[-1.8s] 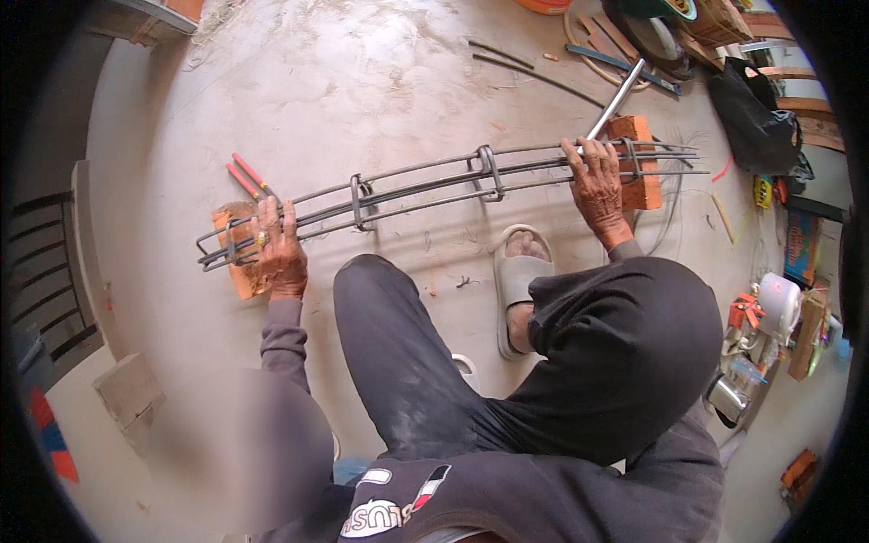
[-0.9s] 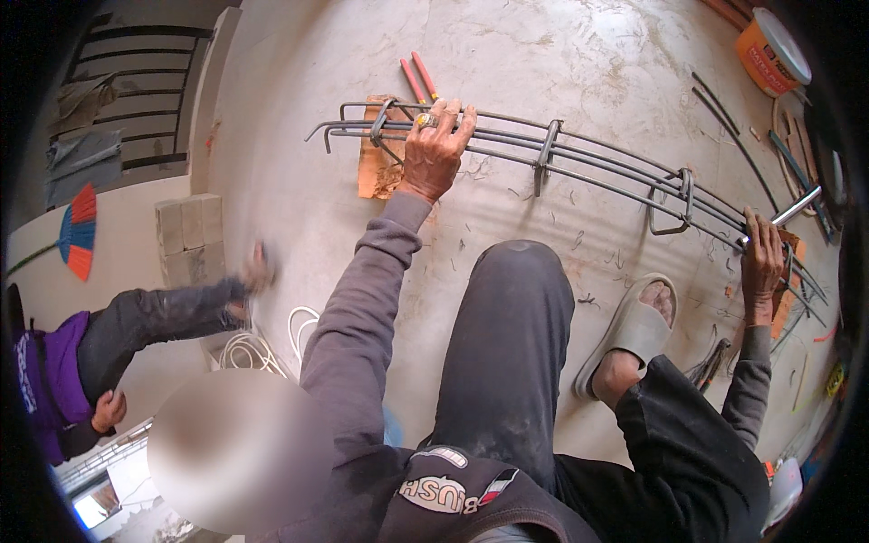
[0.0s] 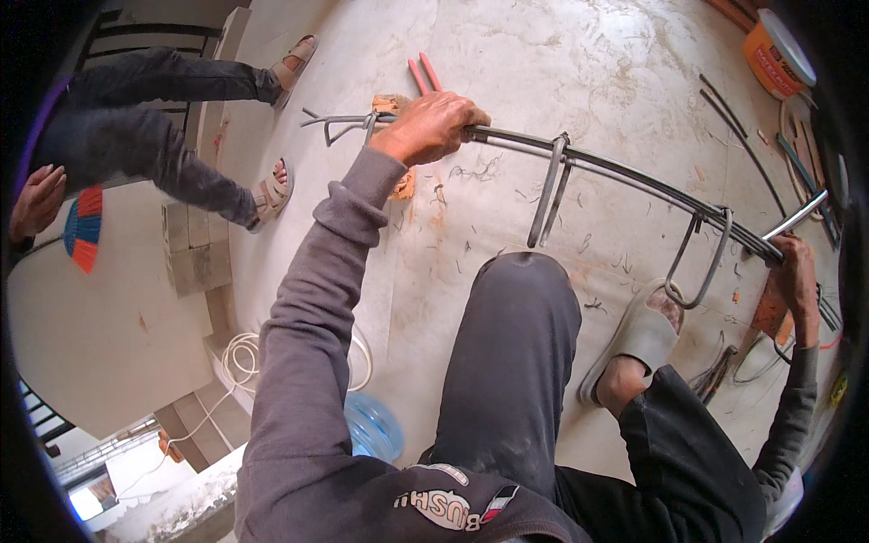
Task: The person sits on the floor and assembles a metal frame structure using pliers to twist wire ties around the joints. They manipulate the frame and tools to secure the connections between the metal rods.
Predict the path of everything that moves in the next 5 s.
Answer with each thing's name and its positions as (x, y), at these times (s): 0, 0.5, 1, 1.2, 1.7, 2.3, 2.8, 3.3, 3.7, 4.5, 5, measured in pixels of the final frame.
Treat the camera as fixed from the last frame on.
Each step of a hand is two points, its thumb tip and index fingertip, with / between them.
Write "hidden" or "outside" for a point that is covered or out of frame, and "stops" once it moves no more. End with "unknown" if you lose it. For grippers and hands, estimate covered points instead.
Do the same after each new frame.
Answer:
steel rebar frame with rectangular stirrups: (577, 159) (588, 174) (587, 170) (583, 170) (579, 167) (585, 182) stops
left hand: (466, 131)/(480, 122) (469, 166)/(480, 157) (464, 154)/(459, 139) (458, 157)/(452, 147) (350, 140)/(334, 138) (317, 173)/(315, 171) (340, 144)/(337, 147) (344, 137)/(333, 160) (345, 134)/(333, 160) (344, 132)/(337, 156) (347, 142)/(348, 148)
right hand: (779, 256)/(774, 255) (765, 259)/(766, 236) (764, 250)/(764, 229) (755, 250)/(755, 229) (746, 243)/(750, 236) (756, 252)/(763, 252) (752, 248)/(754, 239) (739, 222)/(738, 213) (743, 214)/(742, 215) (739, 211)/(736, 216) (743, 213)/(741, 209)

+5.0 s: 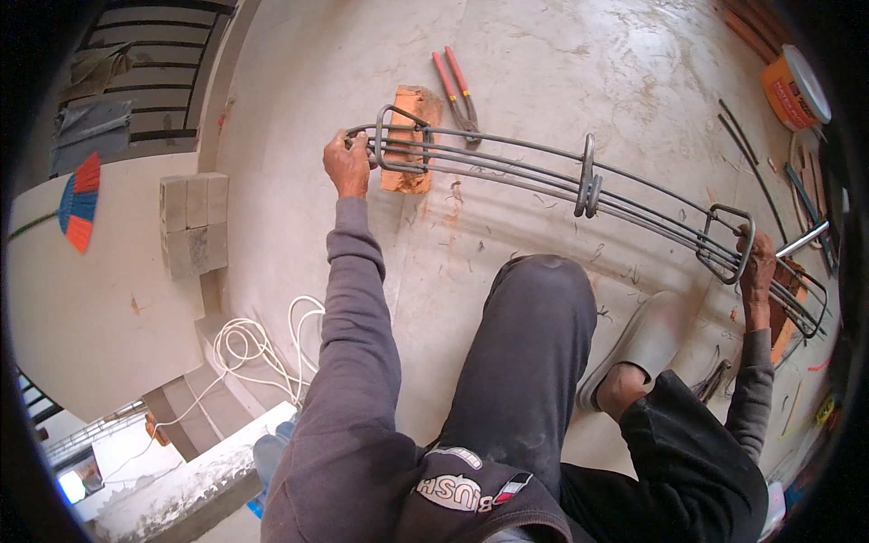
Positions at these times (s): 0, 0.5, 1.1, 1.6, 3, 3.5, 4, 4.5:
steel rebar frame with rectangular stirrups: (604, 193) (603, 194) (604, 194) (615, 193) (592, 181) (592, 180) (590, 182) (597, 185)
left hand: (363, 132)/(364, 138) (330, 133)/(349, 140) (318, 150)/(342, 150) (329, 136)/(359, 135) (336, 131)/(362, 137) (336, 133)/(358, 137) (332, 129)/(356, 154) (331, 129)/(351, 155)
right hand: (746, 235)/(745, 231) (745, 238)/(747, 222) (739, 234)/(735, 233) (767, 220)/(760, 195) (424, 125)/(442, 122) (432, 124)/(451, 125) (461, 130)/(470, 132) (462, 133)/(470, 133)

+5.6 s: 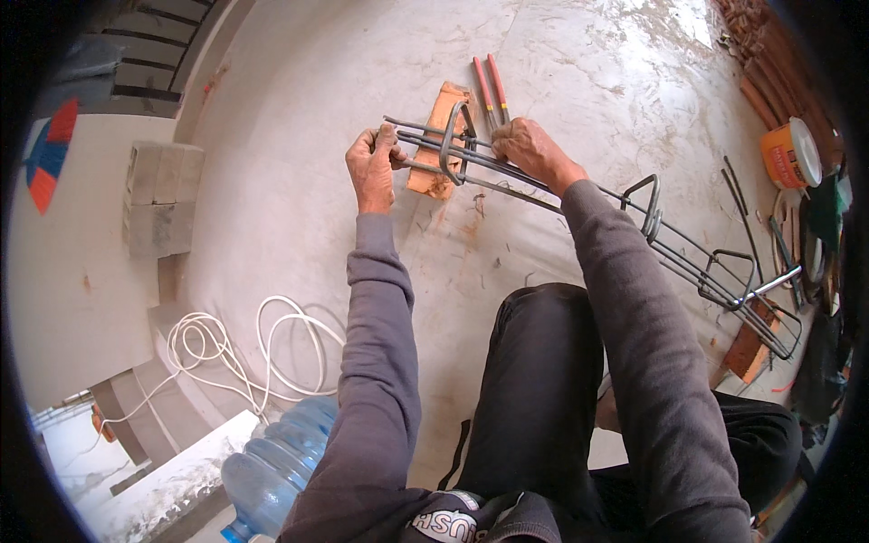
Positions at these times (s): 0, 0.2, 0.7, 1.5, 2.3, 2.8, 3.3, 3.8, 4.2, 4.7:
steel rebar frame with rectangular stirrups: (633, 221) (632, 219) (632, 221) (632, 224) (637, 226) (628, 220) (630, 221) (627, 212) (619, 214) (614, 231)
left hand: (391, 123)/(394, 138) (385, 127)/(394, 138) (368, 119)/(375, 142) (359, 120)/(370, 146) (361, 128)/(368, 157) (357, 136)/(387, 143) (388, 138)/(384, 139) (392, 135)/(390, 127) stops
right hand: (500, 150)/(509, 152) (498, 149)/(502, 154) (497, 147)/(504, 151) (499, 150)/(501, 153) (498, 151)/(504, 154) (497, 150)/(500, 154) (498, 143)/(505, 150) (511, 136)/(513, 137) (702, 249)/(707, 250) (665, 305)/(656, 292)

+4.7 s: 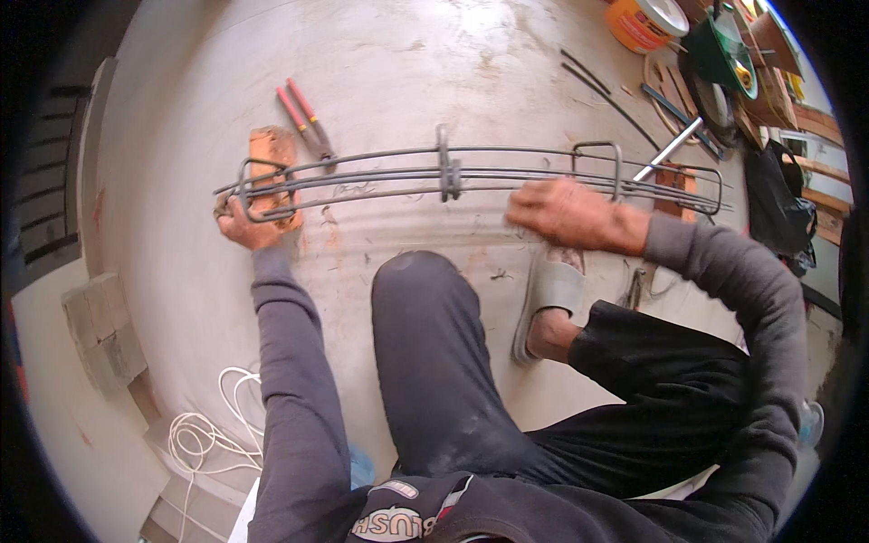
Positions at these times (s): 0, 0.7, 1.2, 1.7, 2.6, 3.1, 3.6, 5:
steel rebar frame with rectangular stirrups: (468, 174) (492, 170) (461, 172) (463, 163) (456, 163) (449, 168) (455, 167) (459, 166)
left hand: (232, 198)/(230, 193) (221, 201)/(218, 199) (226, 202)/(222, 198) (224, 200)/(232, 201) (228, 211)/(222, 202) (196, 215)/(191, 205) (224, 188)/(227, 189) (233, 166)/(240, 169)
right hand: (530, 225)/(514, 217) (604, 172)/(605, 171) (593, 166)/(597, 166) (610, 163)/(614, 160) (617, 160)/(629, 163) (597, 147)/(611, 153) (609, 147)/(621, 150) (613, 147)/(624, 150)

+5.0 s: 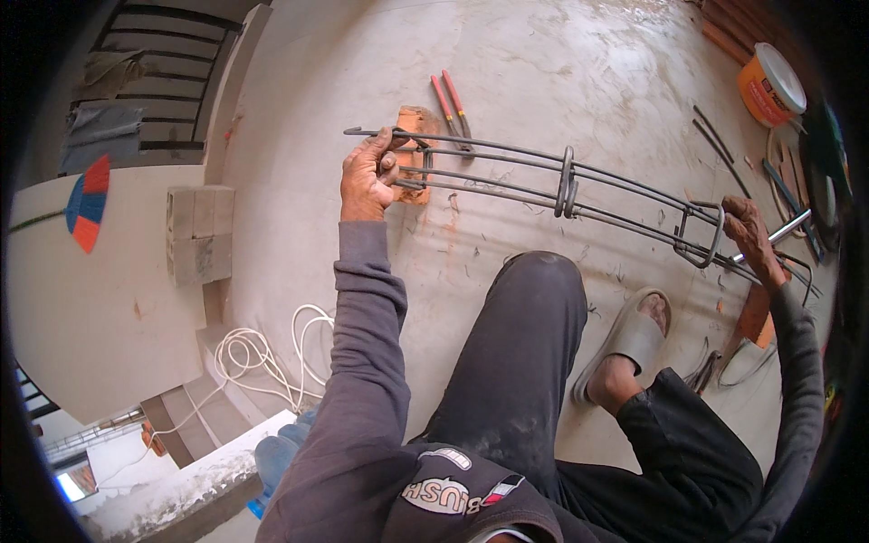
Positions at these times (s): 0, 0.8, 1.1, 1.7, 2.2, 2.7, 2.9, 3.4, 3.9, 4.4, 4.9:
steel rebar frame with rectangular stirrups: (584, 191) (582, 186) (583, 184) (578, 185) (583, 184) (578, 184) (582, 186) (627, 208) stops
left hand: (383, 129)/(388, 133) (400, 128)/(395, 136) (401, 126)/(397, 134) (395, 130)/(394, 132) (399, 123)/(398, 131) (392, 128)/(390, 135) (400, 125)/(400, 129) (373, 128)/(377, 130) (363, 128)/(369, 131) (360, 127)/(367, 132) (354, 128)/(361, 134)
right hand: (727, 218)/(736, 224) (725, 213)/(732, 219) (724, 210)/(729, 210) (718, 207)/(723, 216) (723, 212)/(730, 219) (716, 217)/(726, 208) (725, 232)/(722, 205) (739, 263)/(736, 264) (746, 253)/(738, 237) (741, 249)/(737, 245) (748, 240)/(738, 228)

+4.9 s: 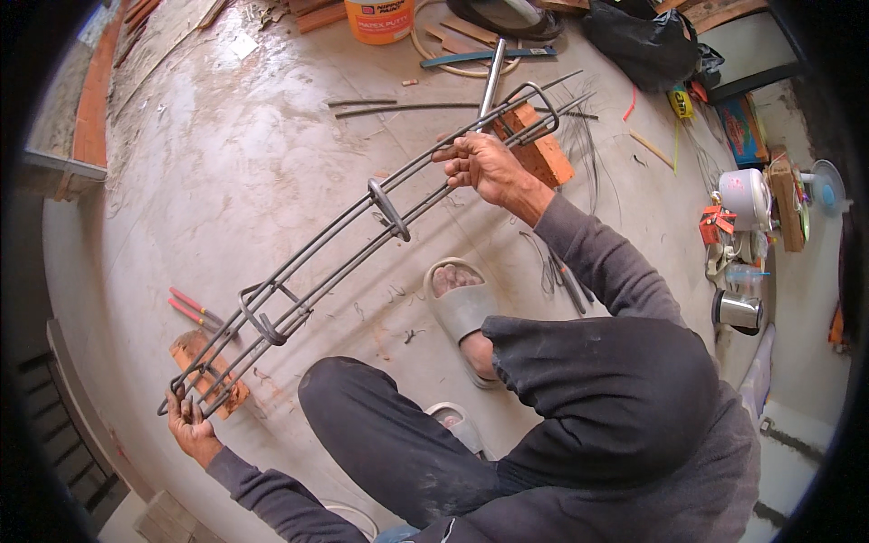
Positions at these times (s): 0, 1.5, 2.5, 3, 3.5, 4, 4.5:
steel rebar frame with rectangular stirrups: (346, 244) (315, 272) (298, 283) (299, 279) (309, 262) (313, 268) (342, 248)
left hand: (164, 391)/(172, 389) (167, 389)/(172, 387) (168, 384)/(174, 385) (175, 374)/(179, 378) (177, 369)/(182, 370) (200, 376)/(194, 362) (166, 388)/(171, 383)
right hand: (456, 140)/(441, 143) (484, 118)/(466, 118) (492, 111)/(476, 110) (491, 108)/(482, 109) (482, 103)/(476, 106) (475, 125)/(468, 130) (465, 170)/(454, 176)

